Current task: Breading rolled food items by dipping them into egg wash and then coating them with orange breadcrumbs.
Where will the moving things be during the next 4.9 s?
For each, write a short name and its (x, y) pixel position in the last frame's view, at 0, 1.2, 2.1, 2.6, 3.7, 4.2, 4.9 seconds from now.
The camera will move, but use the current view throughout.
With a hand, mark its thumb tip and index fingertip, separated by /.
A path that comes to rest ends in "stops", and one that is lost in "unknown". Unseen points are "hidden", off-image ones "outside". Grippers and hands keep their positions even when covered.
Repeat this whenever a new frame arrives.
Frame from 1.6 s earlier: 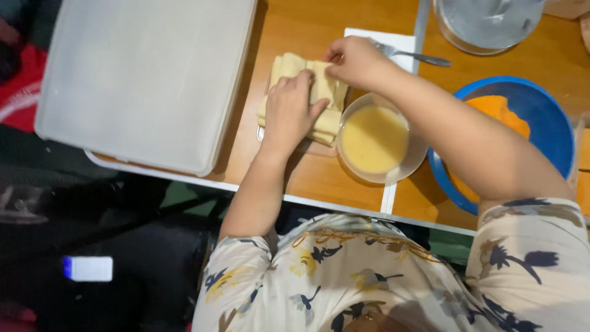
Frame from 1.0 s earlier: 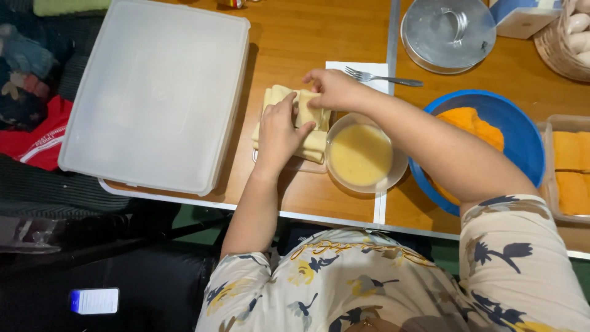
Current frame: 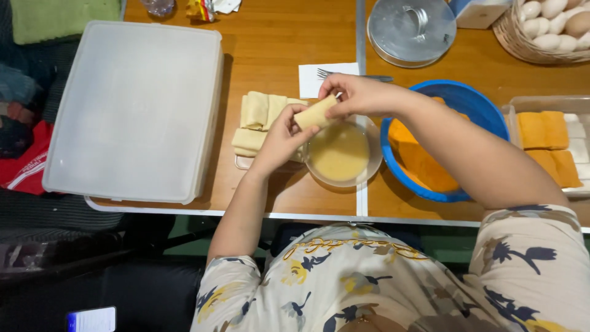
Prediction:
folded pastry roll: (316, 113) (327, 131) (327, 133) (328, 129) (326, 128) (326, 128) (325, 137)
metal fork: (350, 76) (350, 76) (350, 76) (332, 68) (324, 50) (334, 94) (327, 109)
left hand: (316, 129)/(310, 113) (323, 138)/(318, 124) (317, 136)/(315, 128) (320, 139)/(323, 132) (316, 140)/(317, 134) stops
right hand: (328, 116)/(320, 102) (335, 130)/(327, 121) (333, 127)/(328, 122) (350, 65)/(348, 62) (345, 60)/(345, 55) (355, 87)/(357, 86) (342, 105)/(341, 103)

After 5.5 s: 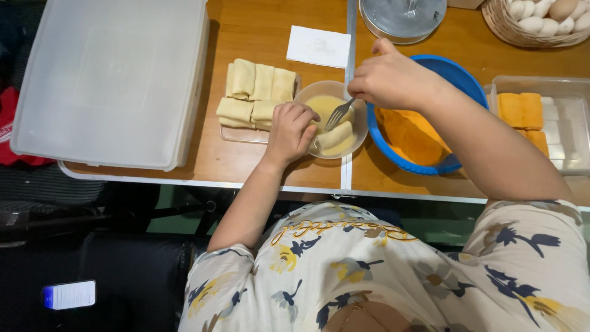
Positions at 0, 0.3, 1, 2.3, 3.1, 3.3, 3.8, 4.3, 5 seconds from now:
folded pastry roll: (334, 136) (341, 142) (339, 149) (327, 132) (327, 135) (327, 136) (326, 131) (324, 130) (321, 144)
metal fork: (347, 106) (355, 116) (357, 136) (345, 94) (328, 105) (339, 115) (343, 115) (344, 99) (338, 111)
left hand: (319, 125)/(316, 120) (321, 131)/(317, 127) (326, 144)/(319, 137) (307, 119)/(308, 114) stops
right hand: (358, 98)/(360, 95) (369, 110)/(368, 106) (377, 127)/(372, 127) (362, 86)/(359, 84) (339, 97)/(334, 97) (351, 107)/(346, 107) (358, 109)/(353, 103) (367, 89)/(361, 89) (348, 103)/(342, 103)

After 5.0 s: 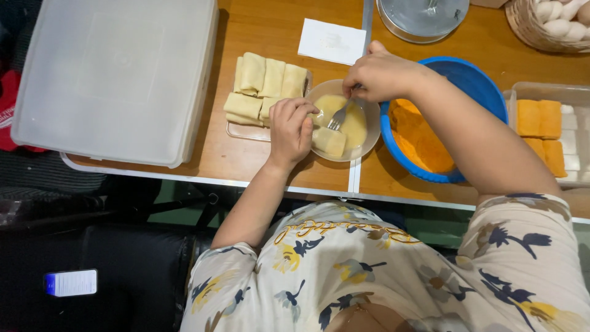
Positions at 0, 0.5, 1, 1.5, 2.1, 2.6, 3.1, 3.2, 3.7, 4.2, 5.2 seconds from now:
folded pastry roll: (328, 141) (325, 149) (331, 141) (331, 131) (334, 131) (335, 131) (336, 131) (336, 131) (337, 131) (337, 132) (427, 120)
metal fork: (346, 107) (342, 118) (354, 116) (360, 108) (364, 110) (366, 111) (367, 111) (367, 112) (368, 112) (369, 114) (464, 117)
left hand: (313, 117)/(315, 111) (312, 116)/(315, 111) (316, 171)/(312, 156) (325, 157)/(317, 132) (341, 158)/(315, 114) (341, 155)/(316, 113) (343, 156)/(319, 114) (344, 155)/(319, 113) (344, 156)/(320, 114) (345, 156)/(321, 114) (429, 147)/(428, 93)
right hand: (356, 99)/(350, 99) (351, 117)/(344, 117) (365, 114)/(359, 115) (371, 104)/(366, 103) (376, 107)/(372, 107) (378, 109)/(373, 107) (381, 108)/(375, 106) (379, 109)/(375, 107) (382, 110)/(375, 108) (380, 111)/(374, 109) (477, 118)/(474, 113)

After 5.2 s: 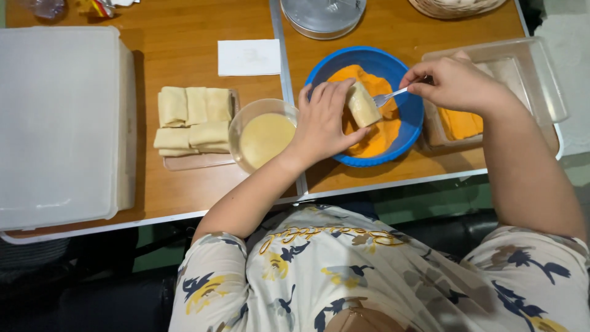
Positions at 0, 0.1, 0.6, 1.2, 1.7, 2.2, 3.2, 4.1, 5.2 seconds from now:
metal fork: (395, 93) (395, 94) (397, 93) (397, 73) (283, 117) (275, 109) (278, 94) stops
left hand: (368, 131)/(351, 79) (368, 132)/(353, 80) (364, 136)/(355, 85) (339, 136)/(334, 113) (237, 142)/(236, 125) (297, 174)/(279, 156) (323, 139)/(316, 117) (352, 63)/(359, 73) (348, 63)/(347, 74)
right hand: (409, 90)/(407, 86) (410, 91)/(405, 89) (419, 90)/(414, 90) (427, 72)/(428, 67) (302, 103)/(298, 101) (282, 104)/(275, 88) (385, 85)/(380, 76) (374, 65)/(357, 71) (372, 67)/(363, 79)

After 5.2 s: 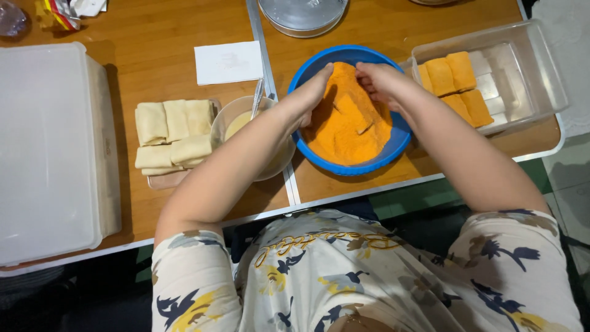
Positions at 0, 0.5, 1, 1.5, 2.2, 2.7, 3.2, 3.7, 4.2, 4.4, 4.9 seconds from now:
left hand: (332, 65)/(332, 73) (337, 68)/(348, 77) (345, 82)/(344, 95) (338, 89)/(326, 80) (335, 63)/(343, 69) (354, 101)/(359, 107) (340, 162)/(340, 162) (345, 162)/(341, 160) (357, 157)/(354, 142) (352, 164)/(338, 162) (355, 158)/(345, 149)
right hand: (358, 64)/(350, 76) (346, 67)/(332, 78) (362, 89)/(349, 85) (380, 93)/(369, 81) (350, 62)/(336, 74) (372, 117)/(363, 100) (368, 162)/(369, 162) (373, 156)/(371, 152) (374, 145)/(369, 141) (371, 161)/(374, 161) (369, 151)/(365, 143)

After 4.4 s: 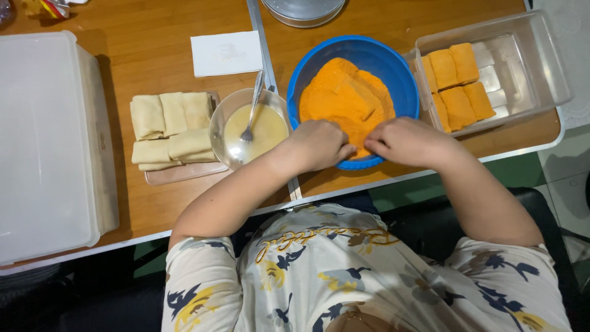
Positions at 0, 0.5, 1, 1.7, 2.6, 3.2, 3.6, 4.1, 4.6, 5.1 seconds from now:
left hand: (352, 152)/(338, 151) (356, 146)/(346, 137) (335, 125)/(329, 120) (346, 91)/(336, 74) (327, 65)/(338, 62) (345, 116)/(333, 86) (334, 128)/(322, 104) (336, 129)/(326, 105) stops
right hand: (372, 149)/(374, 148) (370, 139)/(365, 130) (359, 133)/(353, 114) (357, 71)/(351, 62) (347, 45)/(344, 57) (350, 110)/(348, 83) (341, 122)/(350, 81) (342, 124)/(340, 87) (368, 99)/(368, 73) (358, 115)/(354, 89)

